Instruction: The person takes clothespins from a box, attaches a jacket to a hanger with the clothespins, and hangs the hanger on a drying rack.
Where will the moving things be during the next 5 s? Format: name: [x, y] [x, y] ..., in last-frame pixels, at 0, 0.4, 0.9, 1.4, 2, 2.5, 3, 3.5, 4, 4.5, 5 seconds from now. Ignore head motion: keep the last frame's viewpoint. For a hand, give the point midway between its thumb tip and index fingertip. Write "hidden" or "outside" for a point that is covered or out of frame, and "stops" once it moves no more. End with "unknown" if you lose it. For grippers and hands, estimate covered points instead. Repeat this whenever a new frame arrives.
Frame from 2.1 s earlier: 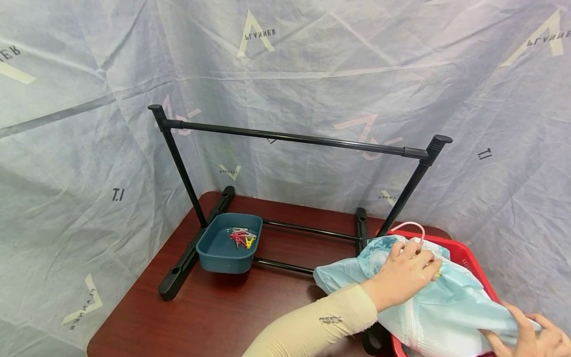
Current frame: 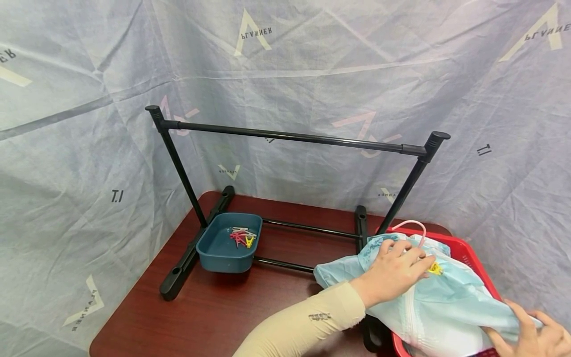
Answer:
left hand: [434, 268] [430, 268] [427, 268] [421, 266] [411, 266] [406, 264] [397, 264] [386, 264] [376, 258] [366, 254] [356, 251]

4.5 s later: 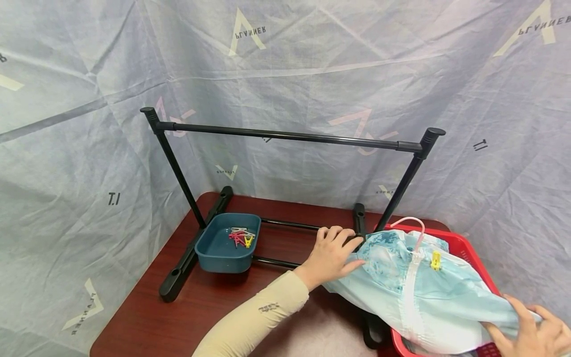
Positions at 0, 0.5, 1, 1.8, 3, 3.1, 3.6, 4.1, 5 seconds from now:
left hand: [365, 252] [354, 249] [342, 246] [321, 242] [289, 234] [285, 233] [275, 231] [264, 227] [247, 226]

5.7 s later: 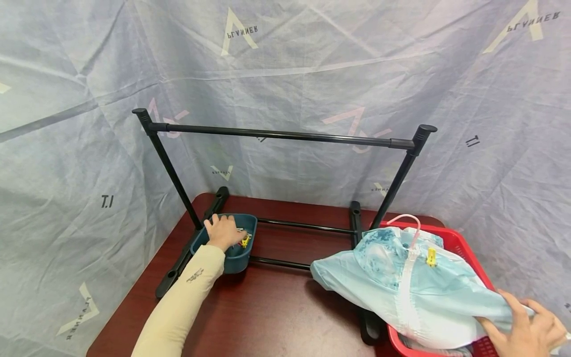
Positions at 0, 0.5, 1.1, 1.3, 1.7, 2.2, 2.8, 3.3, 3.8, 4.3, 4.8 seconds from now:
left hand: [239, 227] [240, 237] [238, 239] [239, 235] [242, 235] [242, 241] [243, 242] [239, 238] [235, 234] [233, 229] [232, 227]

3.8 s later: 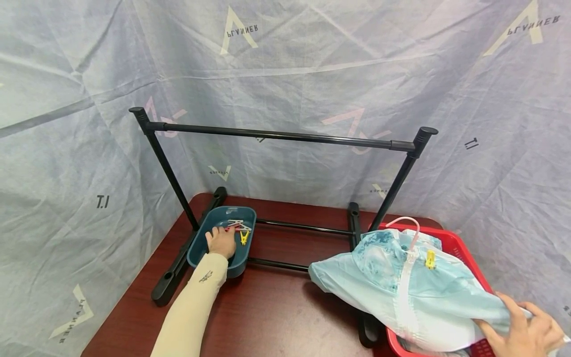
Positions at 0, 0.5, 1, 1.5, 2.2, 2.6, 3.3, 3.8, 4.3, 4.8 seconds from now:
pink clothespin: [231, 227] [232, 224] [233, 221] [236, 219] [239, 216] [241, 215] [244, 212] [249, 210] [254, 210] [260, 210]
left hand: [233, 235] [230, 229] [230, 227] [231, 224] [233, 220] [236, 220] [242, 215] [247, 213] [253, 212] [257, 212]

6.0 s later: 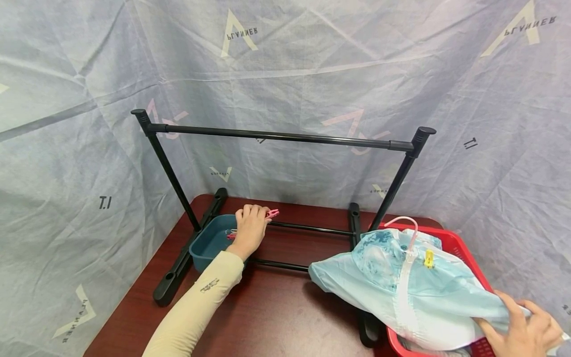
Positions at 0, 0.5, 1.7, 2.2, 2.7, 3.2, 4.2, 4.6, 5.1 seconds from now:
pink clothespin: [272, 214] [279, 217] [288, 225] [292, 227] [295, 230] [298, 233] [304, 241] [307, 245] [309, 250]
left hand: [270, 215] [277, 218] [286, 225] [290, 229] [292, 231] [295, 235] [300, 243] [303, 246] [306, 251]

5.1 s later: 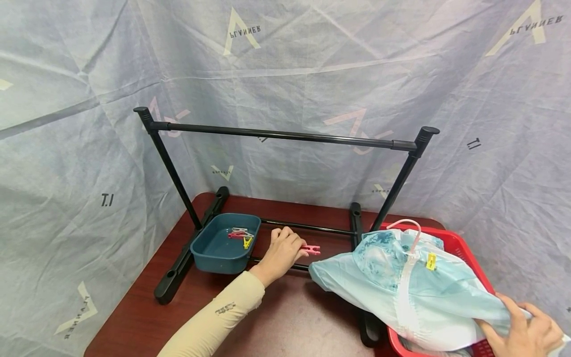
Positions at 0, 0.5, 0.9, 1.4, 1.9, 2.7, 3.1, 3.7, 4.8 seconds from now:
pink clothespin: [310, 250] [314, 255] [316, 257] [317, 258] [319, 259] [322, 261] [325, 260] [331, 259] [343, 259]
left hand: [307, 251] [310, 255] [312, 257] [313, 259] [315, 260] [319, 262] [321, 261] [327, 260] [339, 260]

